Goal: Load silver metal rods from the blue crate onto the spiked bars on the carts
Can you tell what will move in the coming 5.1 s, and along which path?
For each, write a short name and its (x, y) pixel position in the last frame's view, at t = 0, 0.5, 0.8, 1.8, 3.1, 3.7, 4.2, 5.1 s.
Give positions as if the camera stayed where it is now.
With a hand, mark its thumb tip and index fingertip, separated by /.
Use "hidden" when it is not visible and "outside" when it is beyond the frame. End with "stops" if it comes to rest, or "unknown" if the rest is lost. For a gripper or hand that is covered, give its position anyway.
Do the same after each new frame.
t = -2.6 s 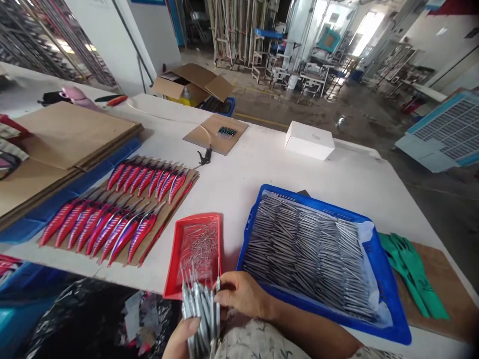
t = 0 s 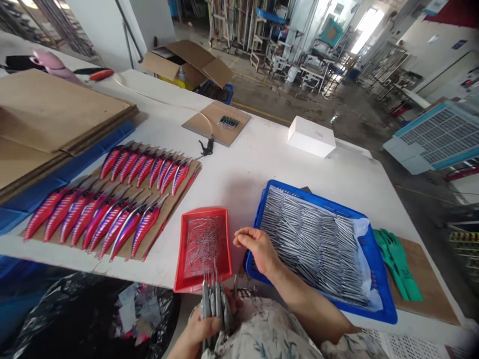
bundle of silver metal rods: (216, 309) (205, 299) (204, 299) (197, 301) (200, 302) (215, 282) (217, 280) (214, 285)
left hand: (219, 320)/(228, 294) (211, 304)/(219, 295) (210, 307)/(222, 295) (198, 310)/(213, 285) (204, 310)/(214, 289) (222, 280)/(224, 268) (222, 273)/(225, 269) (219, 284)/(222, 273)
right hand: (238, 238)/(234, 237) (212, 291)/(206, 295) (214, 283)/(209, 288) (202, 277)/(199, 279) (213, 276)/(211, 271) (269, 224)/(265, 224) (278, 237)/(274, 233) (228, 261)/(223, 263)

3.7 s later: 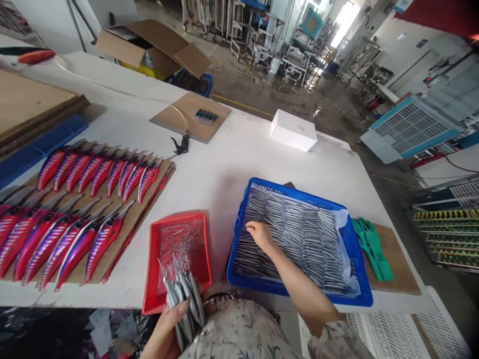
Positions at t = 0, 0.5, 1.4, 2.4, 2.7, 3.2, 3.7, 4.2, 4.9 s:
bundle of silver metal rods: (185, 304) (189, 299) (185, 306) (177, 321) (174, 324) (169, 324) (169, 315) (177, 315) (173, 327)
left hand: (191, 302)/(198, 283) (194, 291)/(200, 284) (190, 305)/(196, 290) (177, 328)/(192, 298) (173, 335)/(189, 301) (169, 330)/(185, 303) (179, 310)/(186, 302) (174, 313)/(185, 287) (175, 341)/(188, 317)
right hand: (250, 227)/(246, 227) (262, 238)/(257, 234) (200, 278)/(194, 281) (191, 286)/(192, 286) (202, 248)/(202, 246) (192, 246)/(190, 244) (171, 287)/(175, 291) (194, 278)/(197, 283) (198, 290)/(196, 296)

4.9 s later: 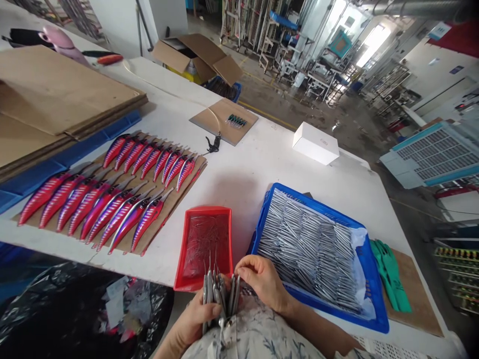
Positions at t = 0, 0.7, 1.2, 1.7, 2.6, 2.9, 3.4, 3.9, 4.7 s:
bundle of silver metal rods: (219, 297) (214, 288) (223, 286) (218, 284) (218, 284) (211, 287) stops
small handful of silver metal rods: hidden (236, 280) (268, 247) hidden hidden hidden hidden hidden hidden
left hand: (220, 310)/(226, 293) (218, 291)/(224, 271) (227, 287)/(232, 268) (224, 283)/(226, 266) (229, 288)/(230, 284) (221, 287)/(222, 280) (221, 288)/(221, 281) (223, 288)/(223, 279) (222, 288)/(222, 283)
right hand: (240, 270)/(237, 275) (231, 269)/(224, 271) (275, 234)/(267, 234) unknown

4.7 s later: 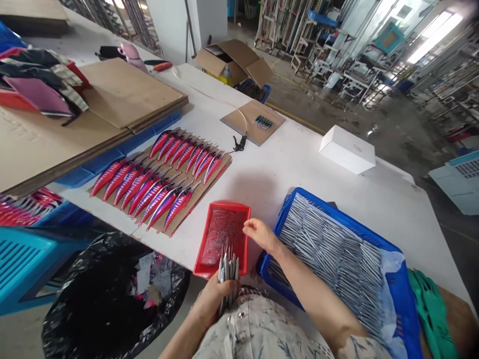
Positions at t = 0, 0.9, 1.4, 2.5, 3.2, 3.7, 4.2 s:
bundle of silver metal rods: (228, 277) (231, 279) (231, 275) (239, 278) (245, 277) (241, 276) (228, 284)
small handful of silver metal rods: hidden hidden hidden (264, 259) (298, 221) hidden hidden
left hand: (237, 283)/(238, 278) (239, 287)/(239, 277) (239, 278)/(240, 270) (249, 272)/(244, 265) (253, 273)/(248, 263) (250, 276)/(250, 272) (239, 286)/(239, 277)
right hand: (244, 230)/(244, 229) (250, 224)/(249, 229) (233, 265)/(231, 257) (271, 243)/(264, 245) (294, 225)/(291, 221) (249, 258)/(244, 261) (241, 252)/(240, 249)

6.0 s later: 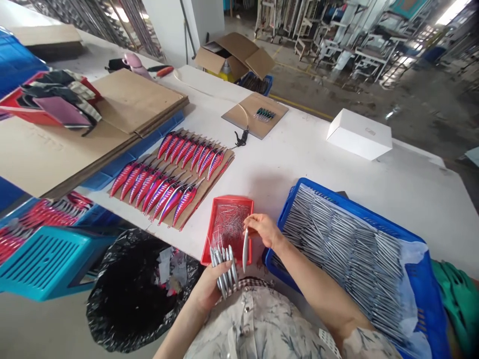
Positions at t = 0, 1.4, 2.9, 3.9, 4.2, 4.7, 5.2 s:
bundle of silver metal rods: hidden (243, 263) (227, 268) (231, 270) stops
right hand: (245, 220)/(247, 224) (266, 259)/(259, 253) (230, 244)/(229, 246) (238, 235)/(238, 232) (236, 238)/(236, 238) (233, 250)/(234, 253) (235, 236)/(235, 233)

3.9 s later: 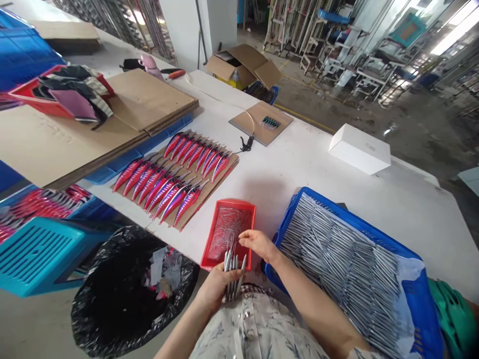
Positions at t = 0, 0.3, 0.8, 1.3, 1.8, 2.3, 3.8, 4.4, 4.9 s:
bundle of silver metal rods: (234, 274) (236, 273) (236, 275) (235, 274) (235, 269) (234, 272) (271, 251) (338, 241) (330, 226)
left hand: (243, 271)/(242, 268) (246, 274)/(246, 268) (245, 274)/(244, 270) (245, 274)/(243, 270) (244, 270)/(242, 267) (242, 272)/(240, 268) (286, 253)/(282, 245) (342, 235)/(342, 235) (328, 218)/(328, 218)
right hand: (242, 238)/(241, 236) (239, 242)/(239, 241) (236, 253)/(236, 257) (239, 240)/(238, 236) (238, 225)/(239, 225) (231, 243)/(234, 250) (283, 260)/(282, 246) (346, 247)/(339, 242) (336, 221)/(330, 217)

